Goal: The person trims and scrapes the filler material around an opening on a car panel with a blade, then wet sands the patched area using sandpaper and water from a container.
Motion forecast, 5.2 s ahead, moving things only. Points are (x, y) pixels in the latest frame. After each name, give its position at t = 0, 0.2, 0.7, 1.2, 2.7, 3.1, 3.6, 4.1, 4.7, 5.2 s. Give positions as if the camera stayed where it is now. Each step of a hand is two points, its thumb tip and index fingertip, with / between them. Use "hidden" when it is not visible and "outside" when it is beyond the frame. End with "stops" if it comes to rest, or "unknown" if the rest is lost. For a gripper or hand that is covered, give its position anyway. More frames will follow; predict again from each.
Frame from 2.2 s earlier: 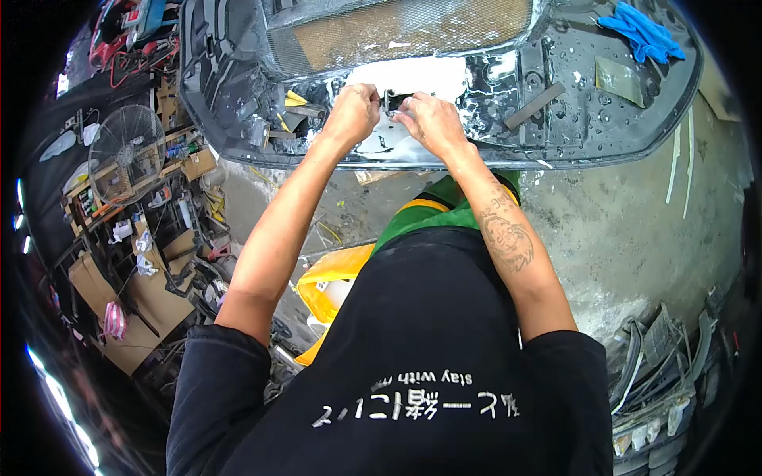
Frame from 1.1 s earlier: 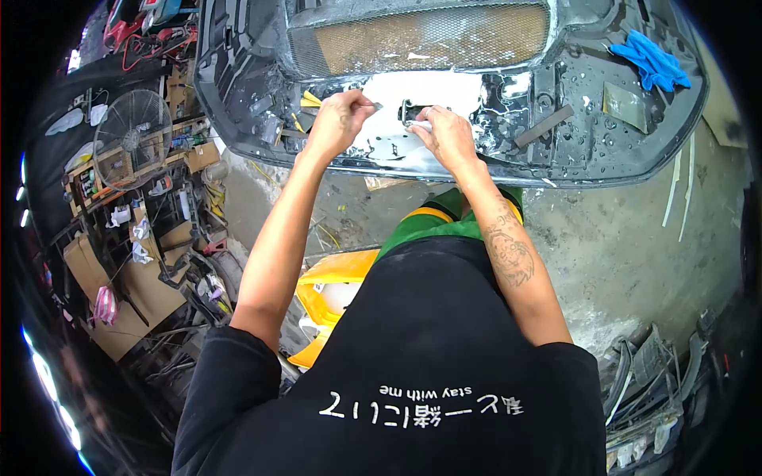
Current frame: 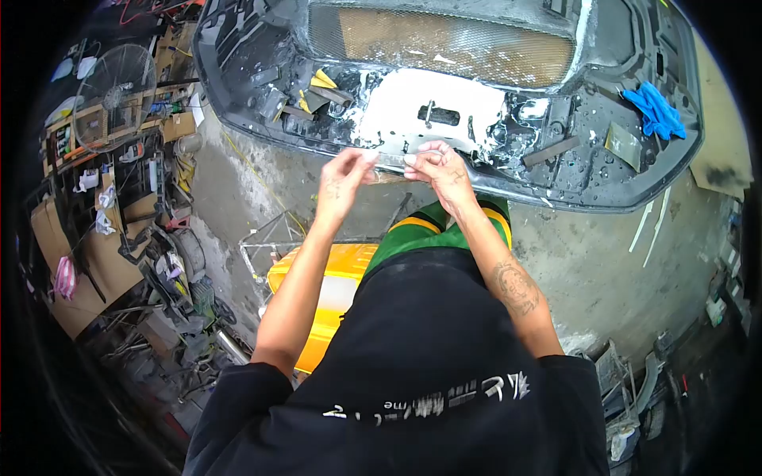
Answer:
small metal blade: (391, 162) (390, 150) (395, 109) (411, 105) (417, 91) (419, 87) (401, 157) (393, 144) (426, 109) (434, 108)
left hand: (372, 153)/(373, 155) (394, 147)/(396, 152) (413, 108)/(408, 120) (418, 104)/(412, 118) (419, 97)/(410, 108) (425, 95)/(411, 107) (397, 147)/(395, 164) (380, 151)/(391, 140) (401, 106)/(413, 101) (407, 103)/(415, 103)
right hand: (411, 154)/(420, 147) (413, 147)/(421, 141) (406, 149)/(420, 124) (403, 159)/(425, 120) (394, 150)/(405, 131) (392, 150)/(414, 119) (415, 148)/(408, 150) (415, 135)/(413, 141) (392, 155)/(428, 121) (401, 151)/(418, 142)

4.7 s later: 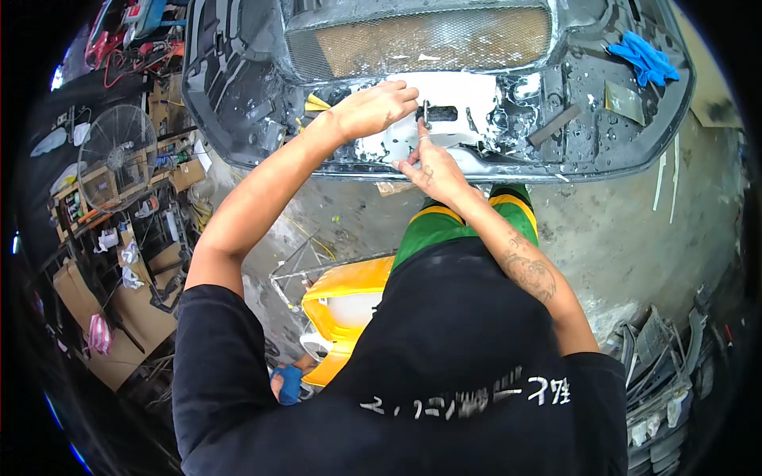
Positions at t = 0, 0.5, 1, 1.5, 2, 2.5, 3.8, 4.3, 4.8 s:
small metal blade: (419, 109) (418, 109) (377, 103) (370, 169) (361, 170) (472, 54) (588, 32) stops
gray-green sandpaper sheet: (625, 102) (625, 102) (625, 102) (625, 102) (625, 102) (625, 102) (480, 174) (408, 197) (377, 287)
left hand: (396, 112)/(407, 104) (401, 108)/(409, 106) (366, 103)/(370, 95) (358, 179)/(358, 170) (348, 178)/(348, 169) (460, 53)/(460, 48) (444, 173)/(443, 148) (378, 207)/(380, 183) (358, 306)/(357, 293)
right hand: (398, 162)/(426, 121) (407, 157)/(422, 145) (424, 180)/(428, 143) (387, 176)/(412, 125) (381, 135)/(421, 109) (529, 150)/(526, 146) (480, 180)/(486, 162) (381, 167)/(397, 171) (330, 292)/(322, 278)

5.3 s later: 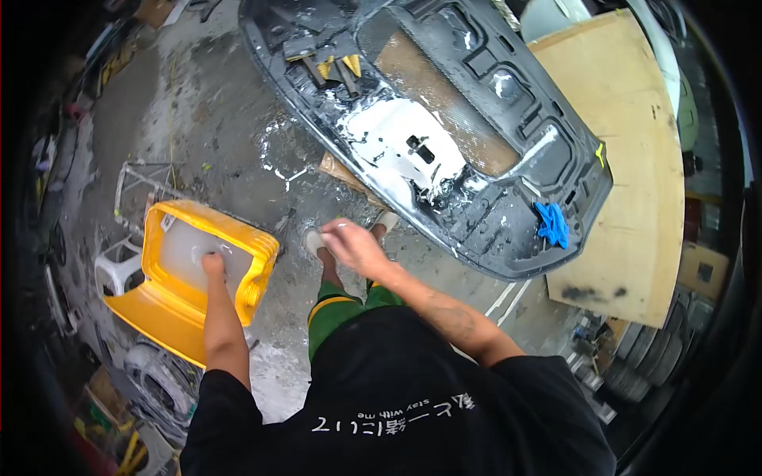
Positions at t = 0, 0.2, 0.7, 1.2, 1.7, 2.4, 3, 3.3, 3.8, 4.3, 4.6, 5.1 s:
gray-green sandpaper sheet: (339, 188) (360, 171) (405, 138) (411, 136) (415, 135) (416, 140) (422, 144) (424, 136) (421, 144) stops
left hand: (216, 243)/(216, 248) (224, 258)/(220, 258) (411, 143)/(408, 130) (415, 142)/(420, 128) (417, 139)/(421, 129) (420, 140)/(417, 139) stops
right hand: (325, 234)/(326, 230) (401, 216)/(402, 212) (443, 158)/(444, 147) (436, 165)/(455, 145) (402, 166)/(447, 128) (406, 163)/(460, 142) (409, 162)/(463, 141) (405, 163)/(459, 141) (407, 162)/(462, 143) (406, 162)/(462, 143) (408, 161)/(463, 150) (406, 162)/(460, 149)

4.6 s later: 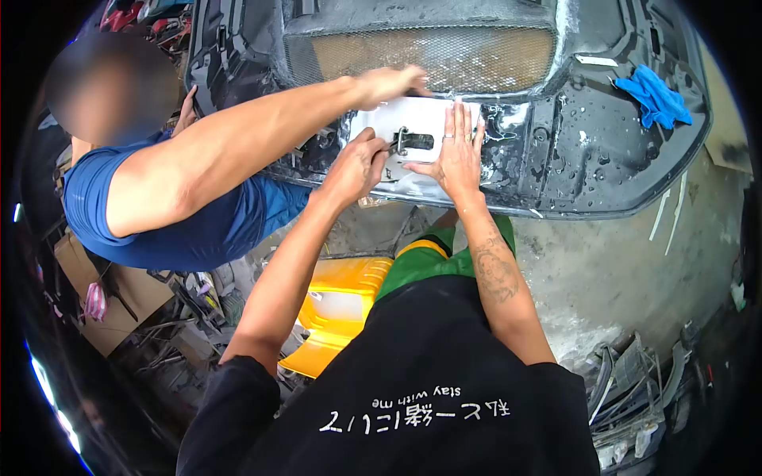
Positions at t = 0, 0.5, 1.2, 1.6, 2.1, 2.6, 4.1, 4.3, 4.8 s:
gray-green sandpaper sheet: (398, 143) (400, 141) (369, 153) (377, 154) (400, 141) (396, 141) (395, 139) (409, 139) (404, 137)
left hand: (383, 151)/(383, 153) (389, 147)/(393, 143) (361, 159)/(362, 154) (365, 166)/(368, 157) (389, 149)/(392, 137) (387, 152)/(380, 142) (395, 145)/(385, 138) stops

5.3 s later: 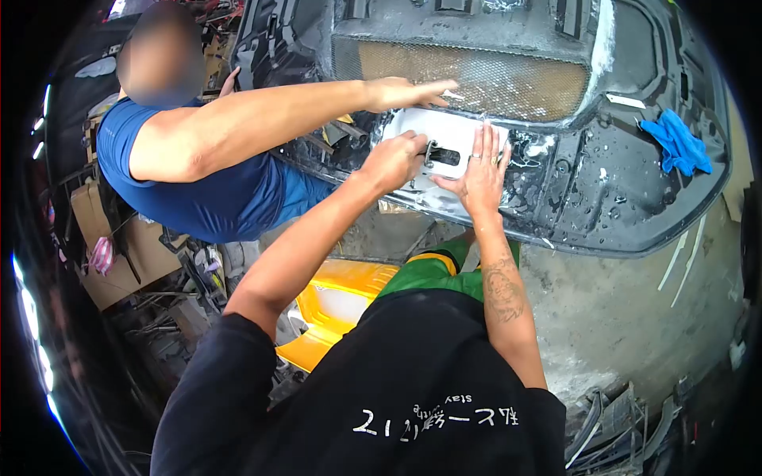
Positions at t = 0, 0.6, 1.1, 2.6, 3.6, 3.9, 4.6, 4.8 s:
gray-green sandpaper sheet: (429, 149) (414, 152) (396, 156) (431, 153) (423, 152) (430, 152) (394, 160) (407, 156)
left hand: (422, 156)/(416, 148) (411, 159)/(405, 151) (388, 166)/(378, 159) (411, 157)/(426, 141) (407, 160)/(418, 144) (416, 158)/(425, 145) (375, 173)/(387, 153) (388, 169)/(399, 150)

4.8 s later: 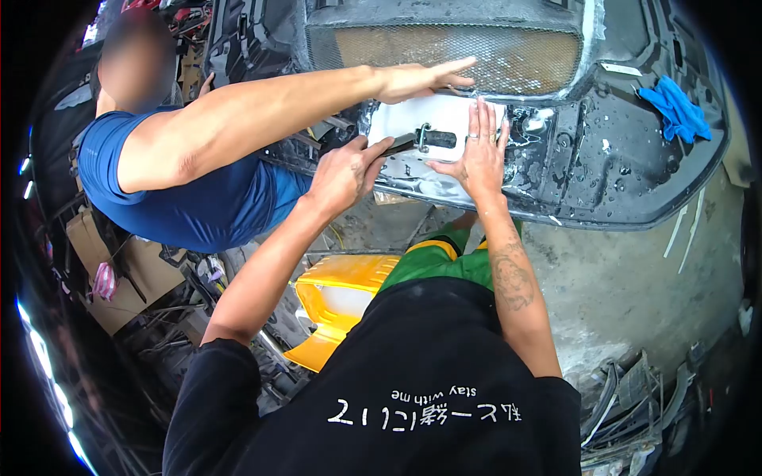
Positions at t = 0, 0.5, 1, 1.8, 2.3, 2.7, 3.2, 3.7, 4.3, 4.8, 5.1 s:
gray-green sandpaper sheet: (400, 143) (410, 139) (390, 147) (342, 310) (350, 303) (360, 295) (423, 141) (428, 143) (430, 153) (434, 148) (433, 146)
dark flat sanding stick: (402, 148) (397, 149) (392, 150) (342, 306) hidden hidden hidden hidden hidden hidden hidden
left hand: (380, 159)/(391, 137) (394, 151)/(405, 133) (375, 160)/(386, 142) (345, 315)/(343, 316) (376, 291)/(375, 290) (362, 307)/(351, 293) (437, 163)/(429, 147) (436, 173)/(433, 157) (429, 173)/(419, 156) (439, 172)/(429, 156) (440, 171)/(426, 157)

